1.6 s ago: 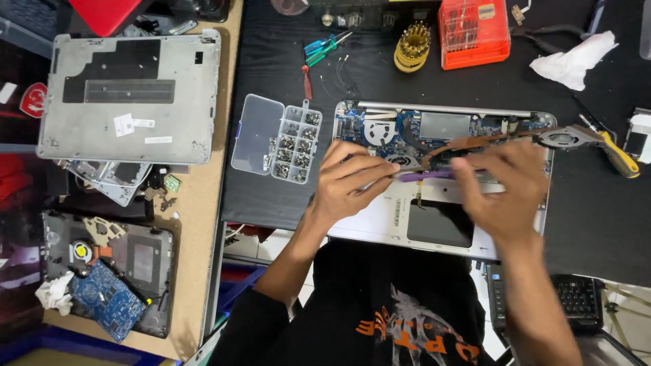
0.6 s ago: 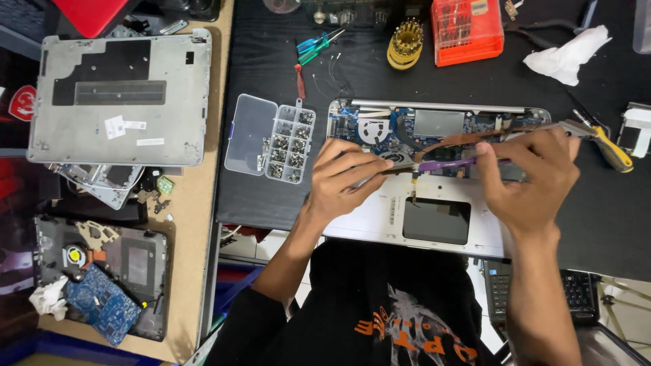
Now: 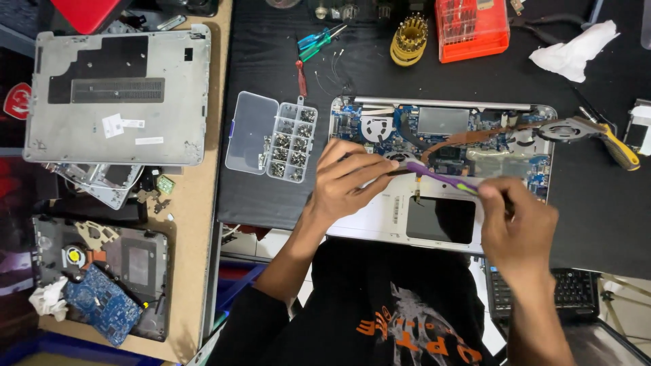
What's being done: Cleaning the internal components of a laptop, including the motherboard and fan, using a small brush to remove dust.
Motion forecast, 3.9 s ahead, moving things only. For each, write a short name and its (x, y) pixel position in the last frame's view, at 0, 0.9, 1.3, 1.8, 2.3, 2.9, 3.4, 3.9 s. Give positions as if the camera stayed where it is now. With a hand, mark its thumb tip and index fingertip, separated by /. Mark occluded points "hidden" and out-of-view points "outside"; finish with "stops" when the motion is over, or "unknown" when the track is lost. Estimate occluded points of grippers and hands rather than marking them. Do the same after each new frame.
purple toothbrush: (458, 184) (423, 220) (409, 217) (469, 200) (443, 193) (450, 181) (483, 174) (591, 144)
copper heatsink with two fans: (485, 133) (483, 135) (481, 135) (477, 137) (473, 140) (477, 140) (474, 145) (479, 152)
left hand: (395, 170)/(393, 163) (394, 168)/(394, 163) (393, 169)/(394, 163) (384, 177)/(388, 171) (372, 188)/(378, 189) (383, 194)/(387, 177) (385, 192)/(395, 154) (385, 193)/(404, 159)
right hand: (487, 187)/(478, 195) (435, 246)/(421, 247) (416, 240)/(406, 241) (476, 220)/(459, 228) (468, 205)/(452, 194) (471, 199)/(454, 185) (505, 191)/(491, 179) (569, 160)/(567, 153)

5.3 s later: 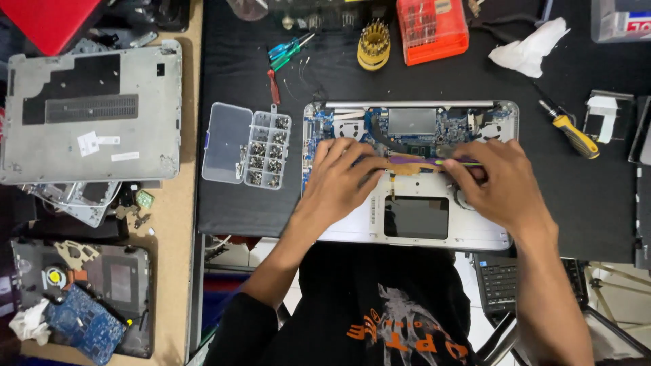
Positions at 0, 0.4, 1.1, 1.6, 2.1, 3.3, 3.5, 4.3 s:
purple toothbrush: (437, 162) (437, 154) (434, 142) (441, 139) (447, 147) (463, 160) (453, 160) (468, 155)
left hand: (383, 168)/(386, 164) (381, 164)/(382, 159) (377, 161)/(382, 159) (377, 161)/(381, 158) (377, 162)/(381, 157) (379, 164)/(382, 159) (379, 163)/(382, 157) (375, 162)/(388, 149)
right hand: (448, 164)/(453, 159) (457, 148)/(453, 149) (456, 137)/(450, 137) (467, 132)/(454, 132) (477, 143)/(459, 144) (493, 156)/(477, 154) (475, 159)/(465, 159) (467, 162)/(472, 157)

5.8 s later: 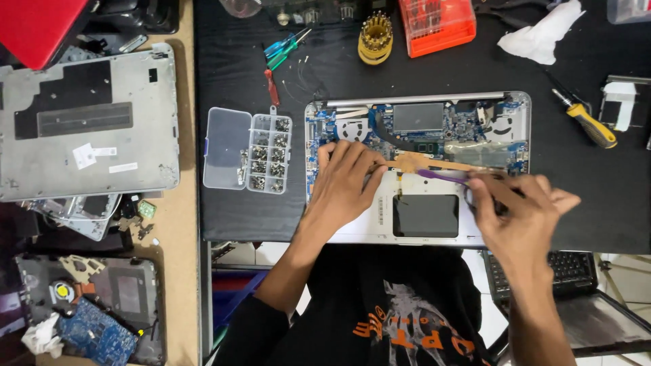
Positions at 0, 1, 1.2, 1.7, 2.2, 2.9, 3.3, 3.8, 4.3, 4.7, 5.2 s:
purple toothbrush: (463, 181) (428, 159) (456, 164) (456, 164) (440, 158) (438, 158) (465, 163) (472, 165) (466, 162) (438, 163) (431, 160)
right hand: (473, 183)/(482, 179) (437, 157)/(441, 157) (466, 165)/(470, 164) (465, 164)/(468, 163) (450, 157)/(457, 155) (446, 153)/(453, 159) (476, 160)/(477, 164) (486, 163)/(488, 164) (474, 157)/(484, 151) (447, 159)/(454, 153) (438, 151)/(440, 151)

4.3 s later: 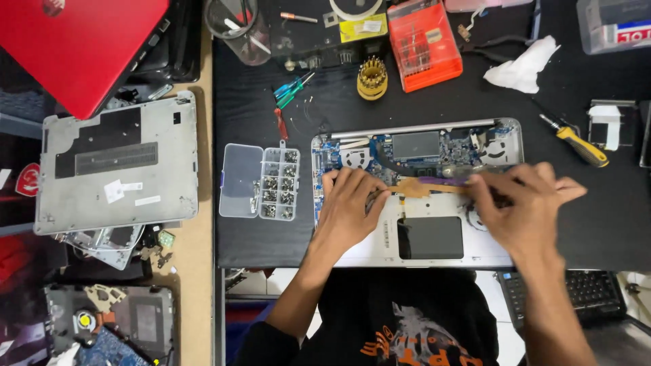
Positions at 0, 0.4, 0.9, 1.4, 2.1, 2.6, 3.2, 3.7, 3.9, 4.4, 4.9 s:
purple toothbrush: (464, 183) (437, 186) (429, 183) (453, 190) (483, 174) (442, 183) (447, 183) (451, 185) (442, 181) stops
right hand: (471, 178)/(480, 173) (445, 181)/(452, 175) (435, 175)/(438, 175) (461, 186)/(465, 181) (486, 168)/(491, 164) (451, 178)/(456, 180) (460, 178)/(463, 184) (459, 182)/(465, 178) (450, 172)/(453, 176) (448, 173)/(451, 177) (455, 178)/(459, 181)

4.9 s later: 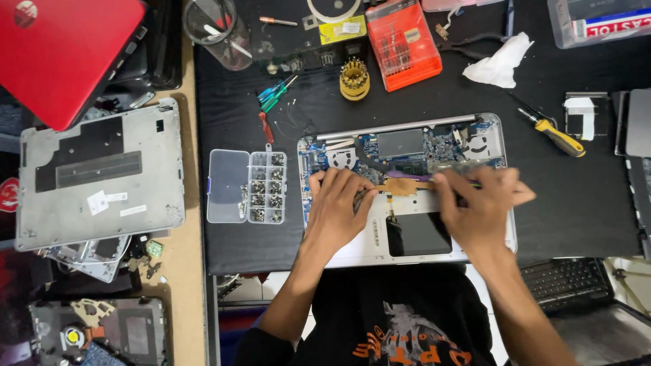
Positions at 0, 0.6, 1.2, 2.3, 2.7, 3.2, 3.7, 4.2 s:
purple toothbrush: (430, 178) (435, 182) (457, 193) (429, 182) (426, 174) (432, 175) (438, 183) (524, 199)
right hand: (439, 174)/(443, 177) (442, 180)/(443, 182) (466, 193)/(471, 181) (438, 179)/(442, 177) (430, 167)/(433, 170) (438, 170)/(442, 167) (444, 183)/(451, 180) (512, 202)/(526, 190)

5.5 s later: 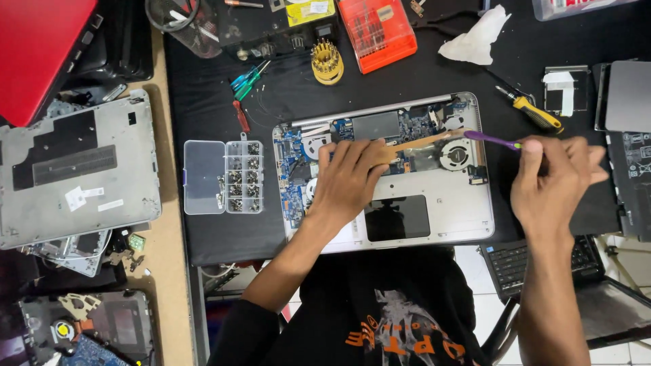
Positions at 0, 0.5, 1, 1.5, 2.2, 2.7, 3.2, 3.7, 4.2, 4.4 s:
purple toothbrush: (514, 145) (460, 146) (476, 152) (470, 153) (433, 159) (512, 149) (488, 178) (507, 215) (516, 209) (515, 211)
copper heatsink with two fans: (393, 149) (390, 151) (389, 152) (388, 151) (387, 149) (387, 153) (394, 176) (386, 193) (369, 171) (366, 170)
left hand: (385, 164)/(382, 144) (384, 164)/(379, 143) (381, 164)/(378, 144) (380, 163)/(376, 145) (381, 162)/(375, 144) (378, 161)/(373, 145) (381, 183)/(386, 183) (366, 194)/(383, 191) (385, 178)/(393, 176) (398, 177)/(401, 182)
right hand: (531, 143)/(524, 148) (475, 141)/(487, 149) (493, 146)/(497, 161) (488, 149)/(490, 161) (443, 155)/(456, 169) (537, 143)/(539, 157) (479, 173)/(476, 155) (476, 185)/(484, 179) (463, 173)/(471, 169) (465, 171)/(470, 175)

